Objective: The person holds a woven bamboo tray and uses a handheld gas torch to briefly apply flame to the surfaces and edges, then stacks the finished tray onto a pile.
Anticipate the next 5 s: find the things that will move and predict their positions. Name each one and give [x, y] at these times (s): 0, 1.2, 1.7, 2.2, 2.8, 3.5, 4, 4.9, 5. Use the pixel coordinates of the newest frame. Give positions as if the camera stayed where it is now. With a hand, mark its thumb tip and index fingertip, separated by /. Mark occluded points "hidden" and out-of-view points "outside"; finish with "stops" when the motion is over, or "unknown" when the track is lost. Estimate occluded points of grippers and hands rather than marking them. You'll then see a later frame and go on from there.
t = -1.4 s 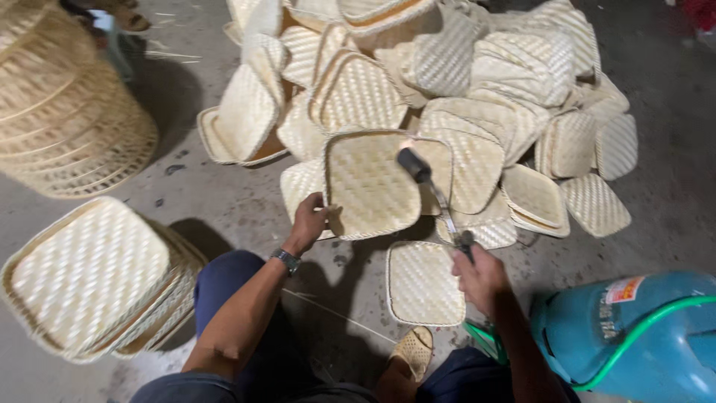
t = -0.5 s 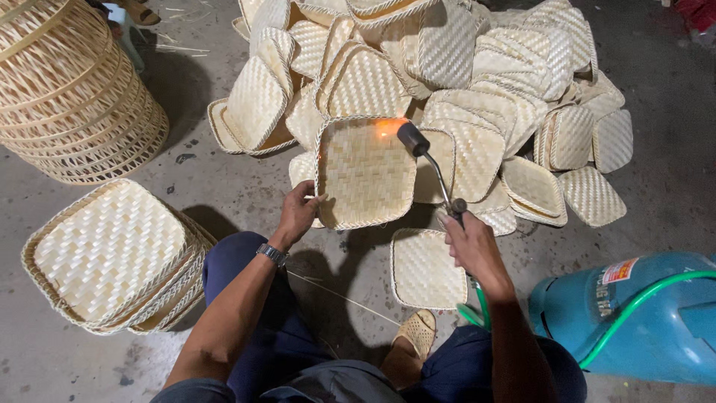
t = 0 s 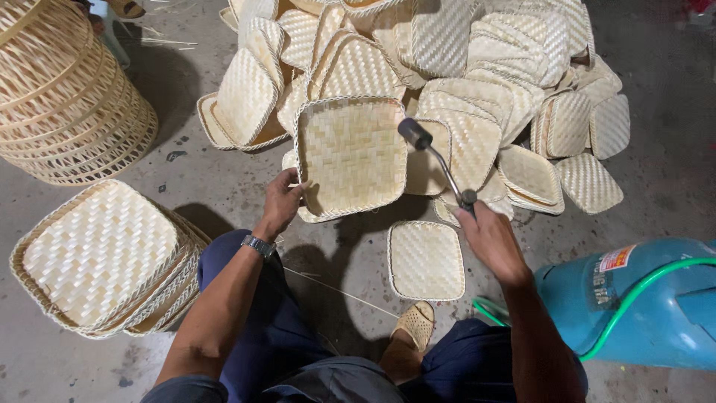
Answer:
handheld gas torch: [451, 180] [428, 204] [408, 173] [428, 173] [517, 149] [477, 163] [385, 202] [444, 187] [446, 186]
square woven bamboo tray: [351, 157] [333, 130] [362, 160] [366, 160] [411, 181] [379, 203] [358, 181] [339, 165] [334, 159]
left hand: [308, 183]/[307, 173] [300, 171]/[298, 164] [321, 189]/[317, 178] [329, 197]/[328, 189] [367, 240]/[368, 232] [325, 188]/[328, 191] [319, 186]/[319, 175] [291, 175]/[293, 162] [286, 171]/[288, 160]
right hand: [456, 208]/[466, 215] [444, 236]/[452, 255] [419, 203]/[427, 221] [434, 217]/[436, 229] [477, 183]/[483, 194] [474, 201]/[476, 221] [409, 242]/[418, 255] [457, 219]/[475, 225] [460, 223]/[476, 227]

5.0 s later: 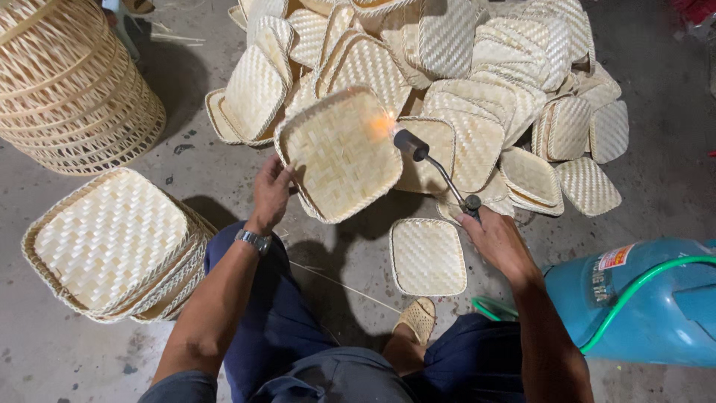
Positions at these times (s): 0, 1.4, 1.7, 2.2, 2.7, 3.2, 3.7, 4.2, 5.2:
handheld gas torch: [449, 181] [403, 184] [428, 169] [486, 164] [464, 165] [462, 179] [432, 189] [459, 192] [448, 200]
square woven bamboo tray: [339, 154] [341, 139] [354, 159] [376, 176] [405, 214] [366, 180] [335, 159] [327, 154] [313, 123]
left hand: [292, 165]/[293, 155] [300, 168]/[295, 157] [310, 177]/[310, 166] [313, 176]/[321, 171] [386, 267]/[382, 234] [332, 200]/[333, 186] [298, 173]/[299, 158] [269, 156]/[276, 155] [246, 144]/[261, 144]
right hand: [461, 217]/[476, 222] [420, 215]/[436, 230] [434, 199]/[445, 206] [462, 195]/[471, 205] [446, 204]/[456, 212] [467, 214]/[468, 229] [452, 228]/[458, 252] [472, 227]/[479, 248] [466, 233]/[473, 250]

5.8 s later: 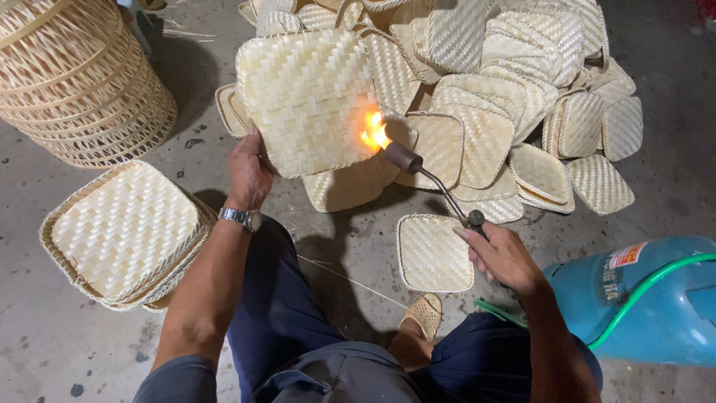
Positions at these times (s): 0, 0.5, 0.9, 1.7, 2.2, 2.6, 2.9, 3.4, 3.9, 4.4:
handheld gas torch: [450, 197] [430, 179] [488, 169] [505, 159] [499, 155] [435, 187] [417, 191] [407, 201] [440, 191] [457, 192]
square woven bamboo tray: [309, 103] [352, 132] [366, 147] [415, 182] [384, 193] [346, 148] [339, 136] [305, 95] [305, 102] [314, 107]
left hand: [252, 130]/[265, 130] [296, 152]/[307, 152] [311, 170]/[321, 160] [341, 209]/[347, 213] [322, 158]/[331, 153] [298, 137]/[299, 134] [286, 137]/[288, 135] [244, 125]/[252, 121] [235, 112]/[241, 111] [242, 91]/[252, 89]
right hand: [463, 234]/[475, 255] [440, 215]/[451, 236] [460, 210]/[462, 217] [475, 199]/[481, 201] [488, 195]/[486, 191] [444, 224]/[450, 240] [428, 229]/[440, 249] [423, 244]/[434, 257] [456, 228]/[466, 242] [472, 226]/[482, 248]

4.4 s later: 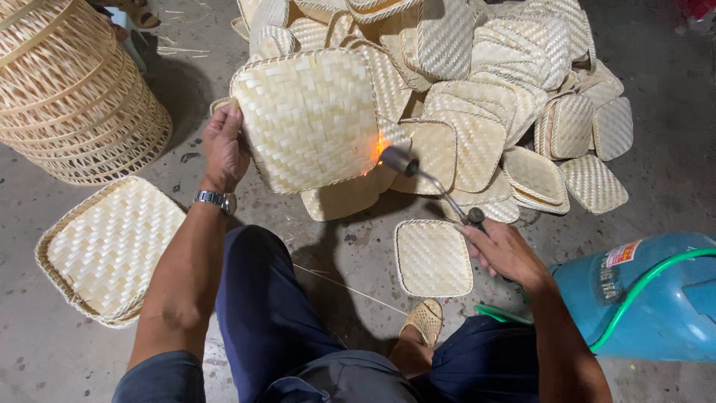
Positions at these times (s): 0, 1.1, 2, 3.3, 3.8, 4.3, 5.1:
handheld gas torch: [447, 197] [438, 202] [460, 172] [510, 176] [511, 173] [483, 182] [470, 184]
square woven bamboo tray: [305, 120] [320, 134] [125, 168] [101, 248] stops
square woven bamboo tray: [340, 198] [340, 198] [340, 198] [340, 198] [327, 171] [354, 143] [356, 146]
left hand: [234, 107]/[243, 104] [257, 120]/[265, 112] [187, 205]/[192, 194] [324, 173]/[315, 167] [305, 184]/[294, 191] [324, 164]/[325, 162] [299, 149]/[306, 142]
right hand: [463, 230]/[475, 251] [457, 238]/[470, 260] [472, 206]/[482, 224] [516, 209]/[514, 230] [517, 212]/[513, 233] [492, 214]/[496, 236] [486, 217]/[490, 236]

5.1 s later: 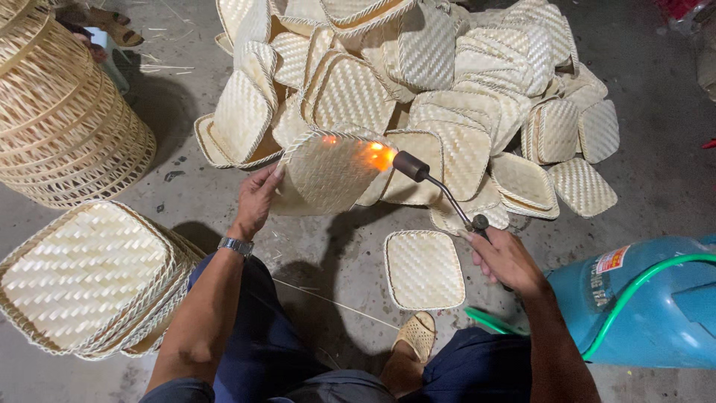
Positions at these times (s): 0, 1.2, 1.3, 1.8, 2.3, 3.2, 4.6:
handheld gas torch: [452, 201] [440, 215] [431, 211] [411, 210] [391, 230] [442, 186] [430, 194]
square woven bamboo tray: [331, 174] [309, 147] [313, 151] [309, 149] [284, 142] [304, 153] [300, 175]
left hand: [282, 172]/[289, 164] [253, 162]/[264, 153] [260, 166]/[272, 157] [265, 173]/[274, 164] [251, 184]/[258, 169] [250, 150]/[265, 155] [288, 144]/[287, 142]
right hand: [468, 233]/[474, 252] [455, 248]/[467, 268] [449, 244]/[458, 262] [426, 241]/[442, 261] [414, 264]/[429, 283] [455, 220]/[466, 246] [449, 226]/[459, 249]

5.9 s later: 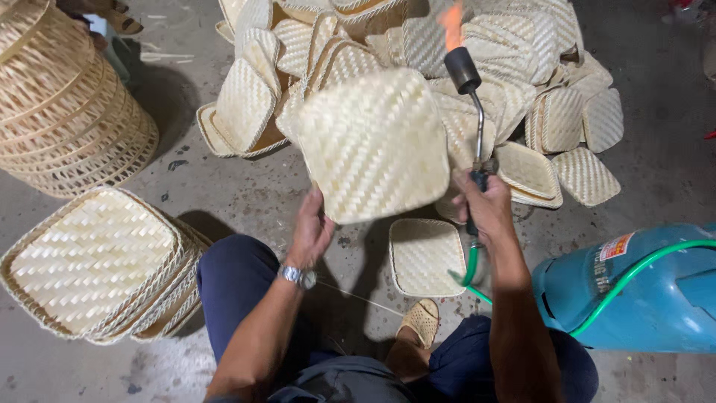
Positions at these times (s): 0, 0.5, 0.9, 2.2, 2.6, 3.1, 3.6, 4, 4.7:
handheld gas torch: [480, 137] [378, 208] [412, 199] [461, 184] [429, 219] [446, 176] [437, 188] [405, 153] [479, 150]
square woven bamboo tray: [373, 146] [305, 120] [289, 103] [306, 124] [308, 123] [325, 130] [308, 119] [341, 135] [399, 208]
left hand: [316, 190]/[330, 178] [282, 165]/[284, 151] [248, 157]/[255, 143] [226, 127]/[233, 126] [229, 125]/[235, 122] [274, 145]/[279, 137] [310, 184]/[316, 170] [334, 216]/[344, 194] [359, 218]/[346, 196]
right hand: [458, 176]/[463, 178] [401, 243]/[410, 260] [428, 231]/[435, 254] [484, 217]/[487, 240] [459, 249]/[466, 269] [463, 207]/[465, 231] [455, 220]/[462, 243] [416, 188]/[423, 208] [450, 191]/[459, 200]

